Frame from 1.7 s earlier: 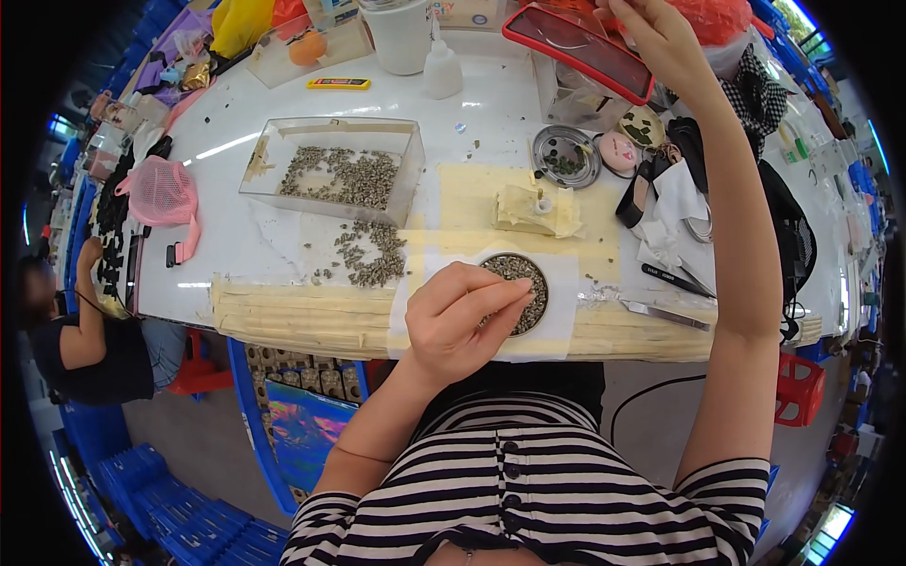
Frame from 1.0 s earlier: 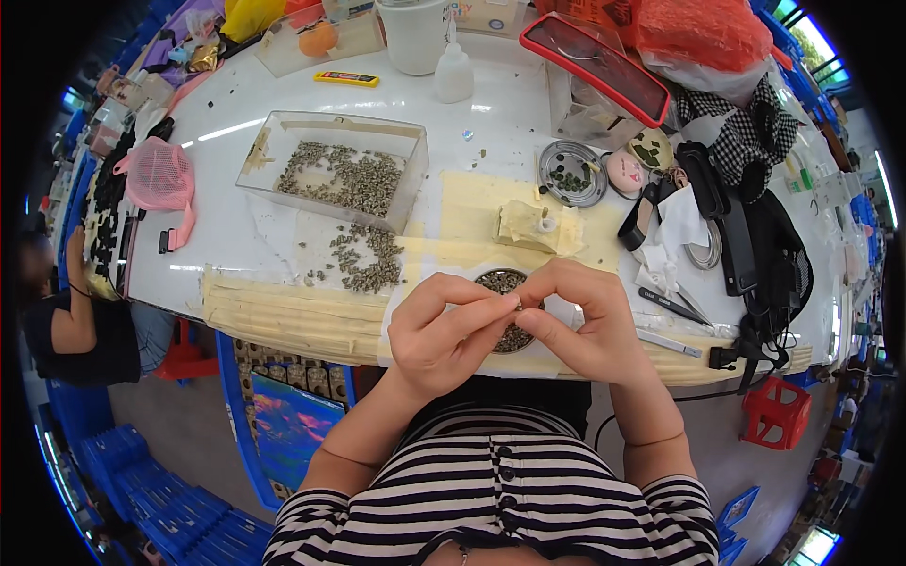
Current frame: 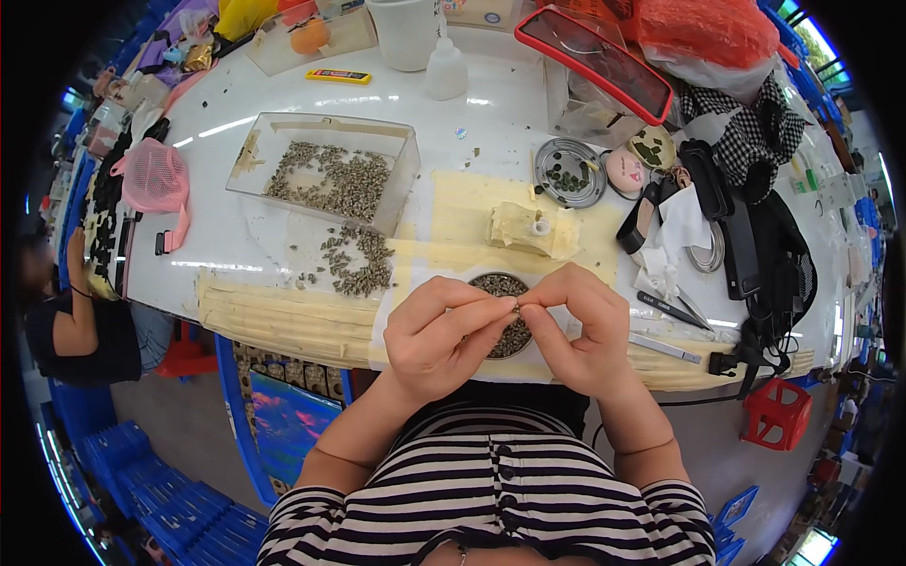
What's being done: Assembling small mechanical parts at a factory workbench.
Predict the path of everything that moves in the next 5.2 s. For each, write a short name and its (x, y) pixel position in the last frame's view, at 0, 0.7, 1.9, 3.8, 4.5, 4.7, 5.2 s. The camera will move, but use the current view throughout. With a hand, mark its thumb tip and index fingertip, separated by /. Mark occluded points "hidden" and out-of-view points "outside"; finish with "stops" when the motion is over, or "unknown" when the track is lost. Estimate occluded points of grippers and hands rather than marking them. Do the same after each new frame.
small metal part: (517, 306) (515, 303) (509, 293) (506, 290) (503, 289) (507, 307) (518, 296)
short wooden applicator stick: hidden hidden hidden (552, 270) (558, 217) stops
left hand: (504, 313)/(509, 300) (503, 308)/(505, 292) (498, 300)/(498, 284) (496, 298)/(496, 281) (493, 298)/(491, 281) (498, 309)/(496, 293) (501, 303)/(510, 290)
right hand: (523, 308)/(525, 302) (525, 307)/(525, 300) (529, 307)/(525, 292) (548, 267)/(568, 271) (565, 220)/(582, 217) (537, 282)/(549, 271) (520, 298)/(527, 294)

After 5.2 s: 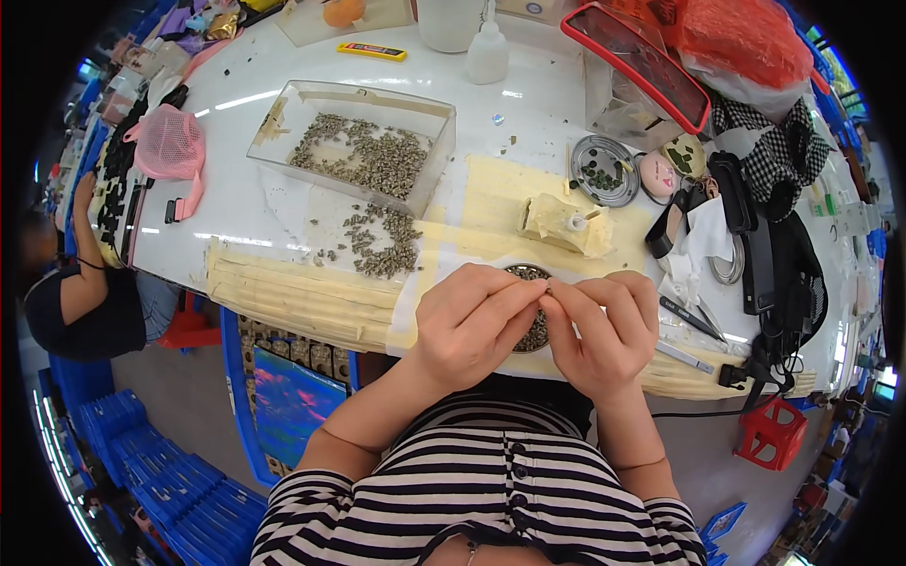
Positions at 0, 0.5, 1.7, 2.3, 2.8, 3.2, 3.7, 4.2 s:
left hand: (528, 295)/(542, 283) (539, 314)/(550, 300) (533, 295)/(538, 282) stops
right hand: (549, 292)/(558, 289) (552, 305)/(560, 305) (556, 306)/(558, 279) (553, 305)/(555, 274) (552, 310)/(558, 277) (550, 307)/(555, 272) (553, 313)/(558, 280) (543, 310)/(546, 277)

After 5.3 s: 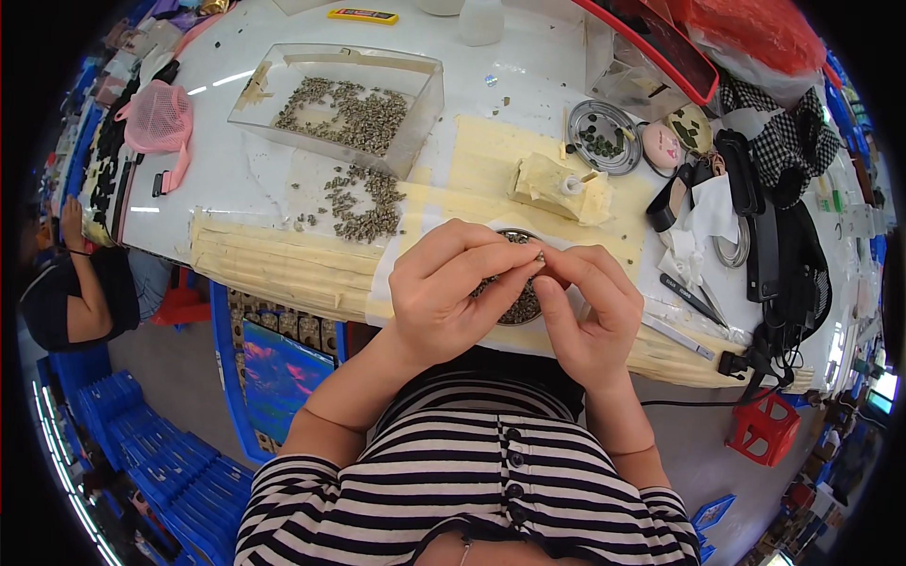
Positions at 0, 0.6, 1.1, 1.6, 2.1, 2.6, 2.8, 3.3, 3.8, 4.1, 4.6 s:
small metal part: (541, 256) (544, 253) (543, 249) (544, 249) (544, 260) (518, 265) (506, 262) (389, 217) hidden hidden hidden
right hand: (537, 277)/(541, 241) (544, 278)/(550, 241) (544, 274)/(554, 240) (544, 271)/(553, 236) (553, 272)/(562, 235) (557, 272)/(563, 241) (558, 268)/(563, 242) (563, 269)/(562, 252) stops

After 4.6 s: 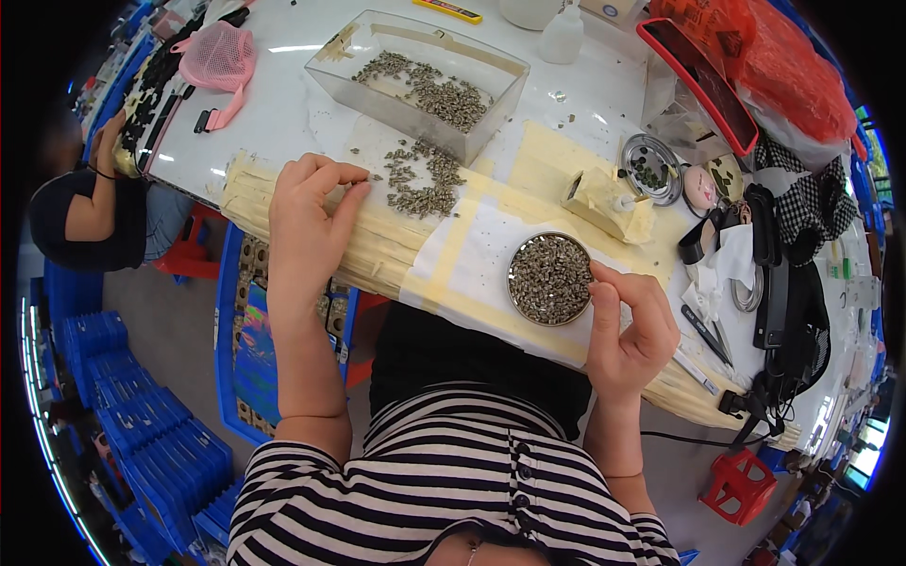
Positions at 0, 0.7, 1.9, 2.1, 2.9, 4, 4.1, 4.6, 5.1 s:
small metal part: hidden (366, 172) (579, 276) (575, 279) (574, 265) (579, 267) (578, 265) (578, 274) (579, 274)
left hand: (361, 188)/(358, 176) (357, 181)/(358, 164) (558, 283)/(552, 247) (566, 291)/(560, 257) (555, 278)/(562, 257) (564, 275)/(565, 259) (565, 275)/(572, 255) (570, 285)/(569, 264) (574, 288)/(564, 274)

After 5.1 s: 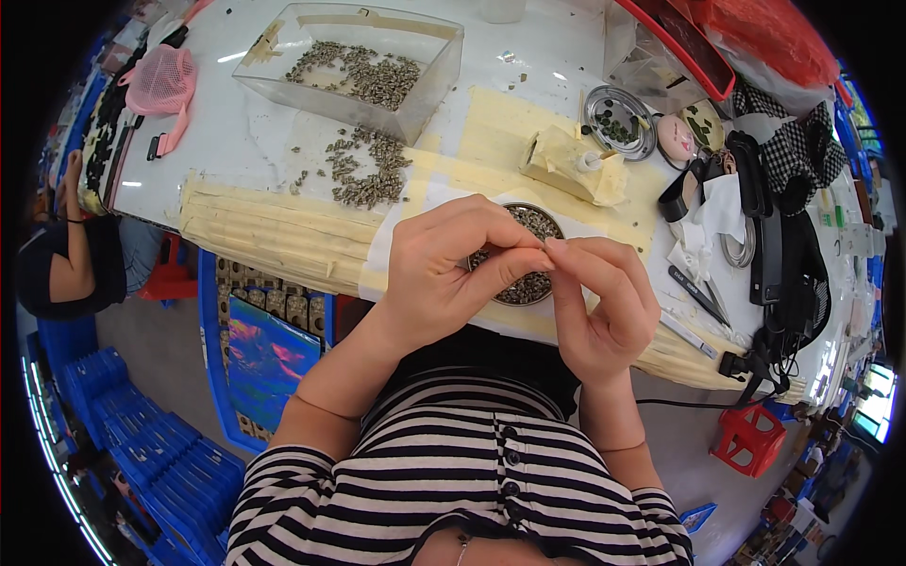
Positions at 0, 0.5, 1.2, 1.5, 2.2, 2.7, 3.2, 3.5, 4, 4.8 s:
small metal part: (545, 246) (548, 253) (559, 262) (558, 272) (561, 259) (557, 246) (556, 246) (557, 250) (552, 244) (573, 288)
left hand: (541, 263)/(529, 248) (533, 271)/(539, 252) (536, 273)/(551, 253) (537, 280)/(553, 261) (538, 262)/(556, 241) (534, 251)/(550, 237) (534, 252)/(545, 238) (534, 256)/(545, 242) (533, 249)/(541, 235) (552, 302)/(556, 277)
right hand: (546, 261)/(554, 242) (550, 259)/(560, 245) (556, 264)/(561, 261) (558, 268)/(555, 273) (560, 256)/(568, 258) (557, 247)/(570, 252) (555, 244)/(567, 251) (557, 245)/(567, 252) (560, 249)/(563, 239) (591, 278)/(590, 269)

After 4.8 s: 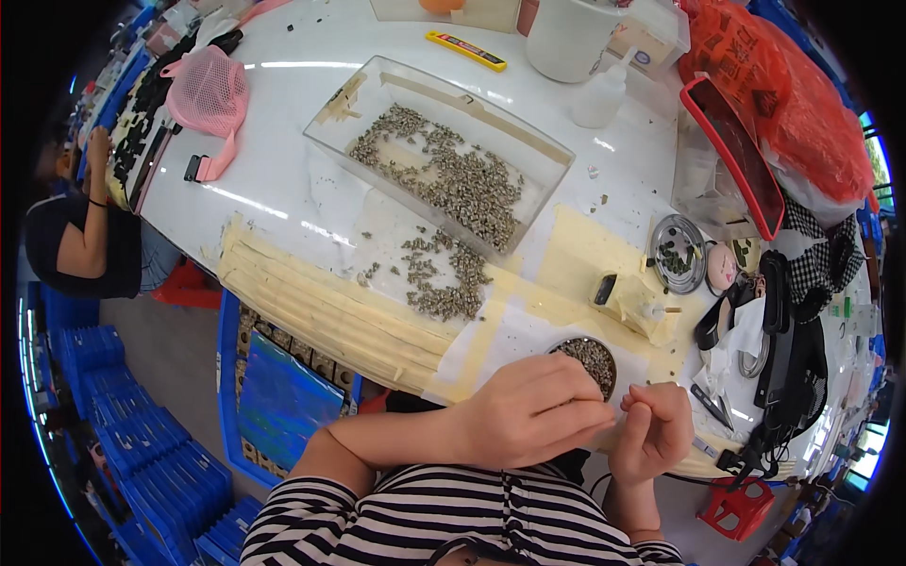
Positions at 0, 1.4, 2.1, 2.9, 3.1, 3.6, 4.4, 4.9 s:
small metal part: (619, 417) (514, 146) (616, 381) (601, 396) (603, 396) (604, 381) (626, 387) (519, 308)
left hand: (597, 423)/(608, 410) (503, 177)/(499, 157) (612, 378)/(605, 373) (585, 400)/(594, 385) (587, 400)/(597, 385) (592, 390)/(597, 366) (608, 396)/(619, 388) (499, 323)/(508, 309)
right hand: (629, 400)/(631, 392) (577, 423)/(589, 414) (609, 382)/(626, 378) (601, 396)/(618, 388) (603, 395)/(618, 385) (601, 392)/(618, 378) (610, 397)/(627, 376) (623, 398)/(631, 378)

